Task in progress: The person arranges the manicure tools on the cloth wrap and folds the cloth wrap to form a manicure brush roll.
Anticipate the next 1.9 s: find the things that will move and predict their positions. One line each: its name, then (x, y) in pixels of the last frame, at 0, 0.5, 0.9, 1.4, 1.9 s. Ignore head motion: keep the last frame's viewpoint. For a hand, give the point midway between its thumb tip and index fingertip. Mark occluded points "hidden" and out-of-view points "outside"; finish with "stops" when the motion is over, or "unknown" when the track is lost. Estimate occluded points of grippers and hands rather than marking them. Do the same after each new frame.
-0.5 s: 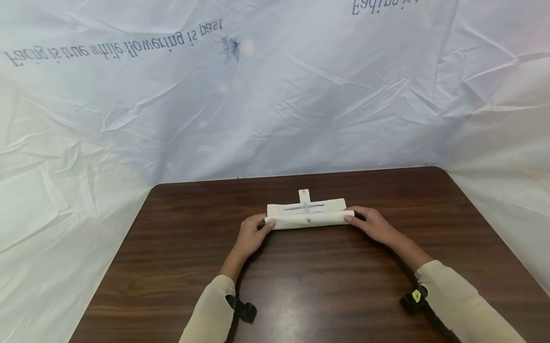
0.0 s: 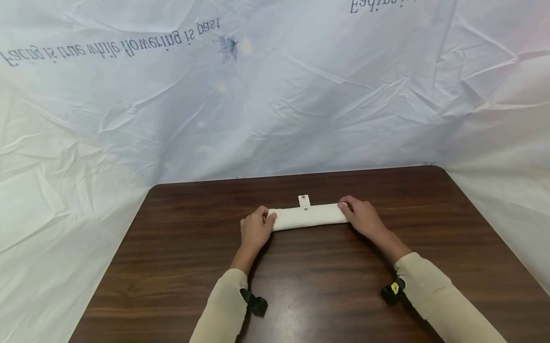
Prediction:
left hand: (273, 218) (297, 220) stops
right hand: (342, 204) (342, 205) (315, 194) (307, 203) (306, 214)

